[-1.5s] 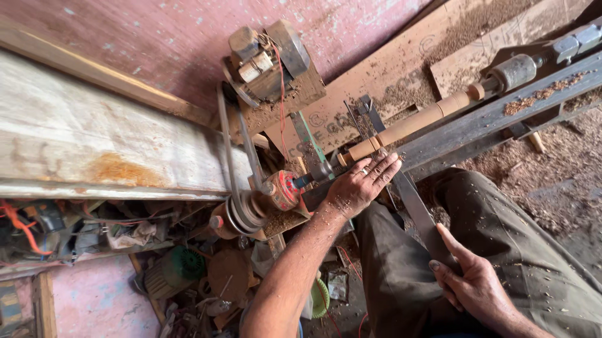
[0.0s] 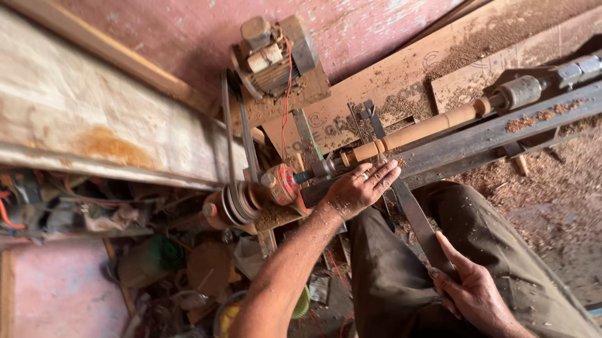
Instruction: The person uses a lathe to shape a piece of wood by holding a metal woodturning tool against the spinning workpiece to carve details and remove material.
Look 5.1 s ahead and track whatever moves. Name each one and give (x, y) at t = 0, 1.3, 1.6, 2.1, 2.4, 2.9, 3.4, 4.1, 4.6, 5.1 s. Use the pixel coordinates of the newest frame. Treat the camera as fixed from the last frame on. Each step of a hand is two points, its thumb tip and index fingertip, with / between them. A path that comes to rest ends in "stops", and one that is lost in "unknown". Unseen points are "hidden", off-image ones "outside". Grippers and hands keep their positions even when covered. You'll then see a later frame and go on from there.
long flat metal turning chisel: (423, 230) (434, 228) (434, 227) (431, 226) (421, 231) (410, 230) (446, 241) (492, 215) (493, 207) (491, 213)
left hand: (380, 183)/(398, 168) (381, 178)/(403, 168) (381, 178)/(403, 167) (376, 176)/(399, 167) (379, 182)/(397, 169) (380, 181)/(398, 164) (390, 189)/(424, 172) (429, 157)/(463, 146) stops
right hand: (431, 271)/(438, 232) (445, 268)/(451, 230) (446, 266)/(451, 228) (447, 269)/(449, 228) (428, 273)/(435, 235) (409, 273)/(422, 236) (458, 281)/(466, 238) (503, 252)/(507, 215) (504, 248)/(506, 214) (500, 251)/(506, 216)

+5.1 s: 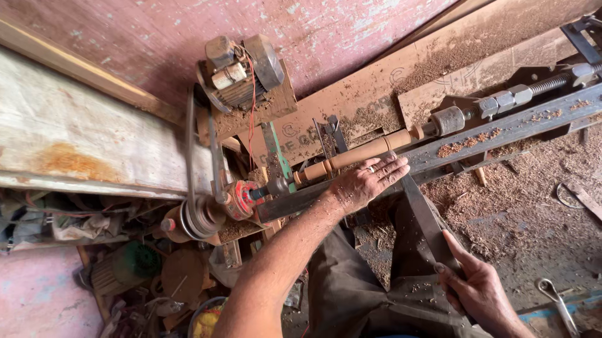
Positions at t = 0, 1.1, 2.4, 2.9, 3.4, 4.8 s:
long flat metal turning chisel: (431, 231) (436, 228) (431, 229) (413, 231) (414, 230) (433, 218)
right hand: (438, 267)/(446, 233) (450, 267)/(454, 230) (441, 268)/(449, 232) (415, 268)/(428, 237) (416, 270)/(426, 237) (455, 260)/(452, 225)

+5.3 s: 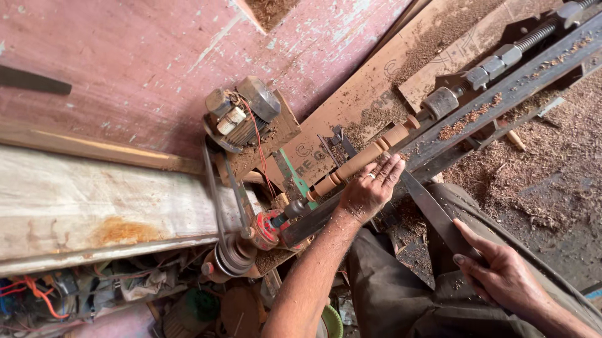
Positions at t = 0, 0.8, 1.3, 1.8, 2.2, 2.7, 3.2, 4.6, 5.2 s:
long flat metal turning chisel: (440, 222) (448, 218) (470, 208) (462, 222) (454, 222) (445, 223) (452, 220) (427, 227) (455, 214)
left hand: (389, 176)/(401, 160) (395, 174)/(414, 161) (400, 172)/(420, 157) (397, 172)/(419, 160) (393, 176)/(416, 164) (387, 178)/(413, 162) (384, 179)/(409, 161) stops
right hand: (455, 259)/(456, 221) (463, 255)/(468, 221) (494, 243)/(489, 204) (476, 258)/(479, 218) (468, 259)/(470, 218) (457, 262)/(461, 223) (474, 255)/(470, 219) (433, 268)/(444, 230) (480, 252)/(476, 211)

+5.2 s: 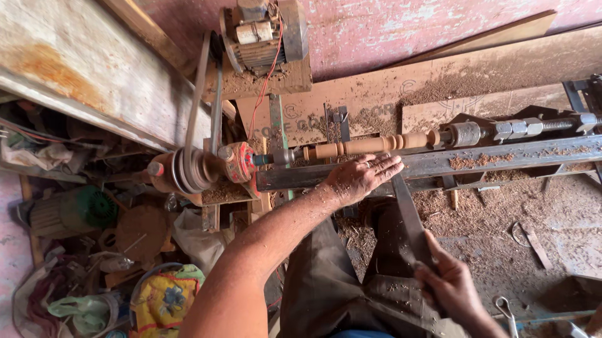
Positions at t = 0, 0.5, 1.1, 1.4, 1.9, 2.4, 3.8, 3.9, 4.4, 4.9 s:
long flat metal turning chisel: (415, 229) (439, 216) (400, 228) (423, 223) (417, 224) (386, 232) (382, 231) (390, 231) (422, 221) (386, 226)
left hand: (375, 173)/(403, 164) (378, 170)/(401, 162) (368, 168)/(398, 164) (370, 172)/(397, 164) (371, 174)/(393, 164) (368, 174)/(396, 168) (369, 177)/(388, 166) stops
right hand: (418, 267)/(428, 234) (457, 248)/(455, 216) (396, 265)/(410, 235) (438, 260)/(439, 228) (434, 259)/(432, 225) (378, 268)/(396, 238) (374, 269)/(393, 237) (387, 270)/(401, 236) (441, 257)/(437, 221) (381, 263)/(398, 229)

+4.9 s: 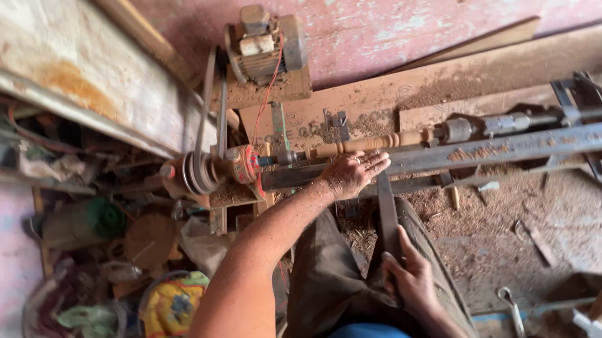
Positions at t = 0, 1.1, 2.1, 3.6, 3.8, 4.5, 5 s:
long flat metal turning chisel: (388, 222) (394, 221) (376, 222) (378, 225) (378, 224) (400, 221) (416, 212)
right hand: (384, 257)/(400, 225) (392, 257)/(405, 227) (365, 255)/(382, 229) (367, 255)/(389, 229) (367, 254)/(387, 229) (405, 257)/(412, 231) (432, 248)/(427, 218)

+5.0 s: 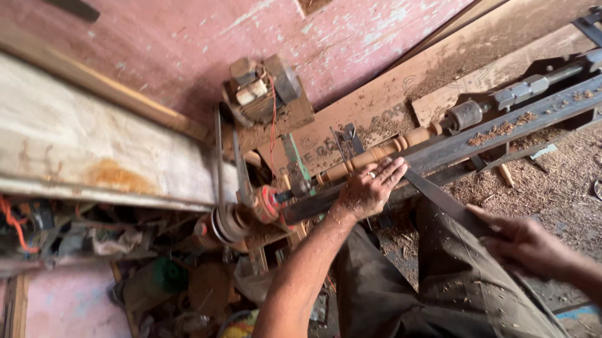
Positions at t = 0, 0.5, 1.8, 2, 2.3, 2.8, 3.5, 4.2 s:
long flat metal turning chisel: (455, 209) (445, 215) (441, 216) (422, 230) (414, 230) (413, 224) (411, 229) (399, 238)
left hand: (384, 181)/(404, 166) (374, 191)/(395, 171) (378, 189)/(400, 167) (377, 189)/(398, 168) (376, 205)/(377, 177) (352, 191)/(377, 175) (360, 194)/(377, 177) (368, 199)/(379, 177)
right hand: (487, 244)/(472, 211) (472, 246)/(464, 215) (464, 255)/(460, 223) (425, 267)/(435, 232) (427, 265)/(429, 229) (432, 259)/(432, 224) (426, 264)/(429, 230) (406, 275)/(415, 239)

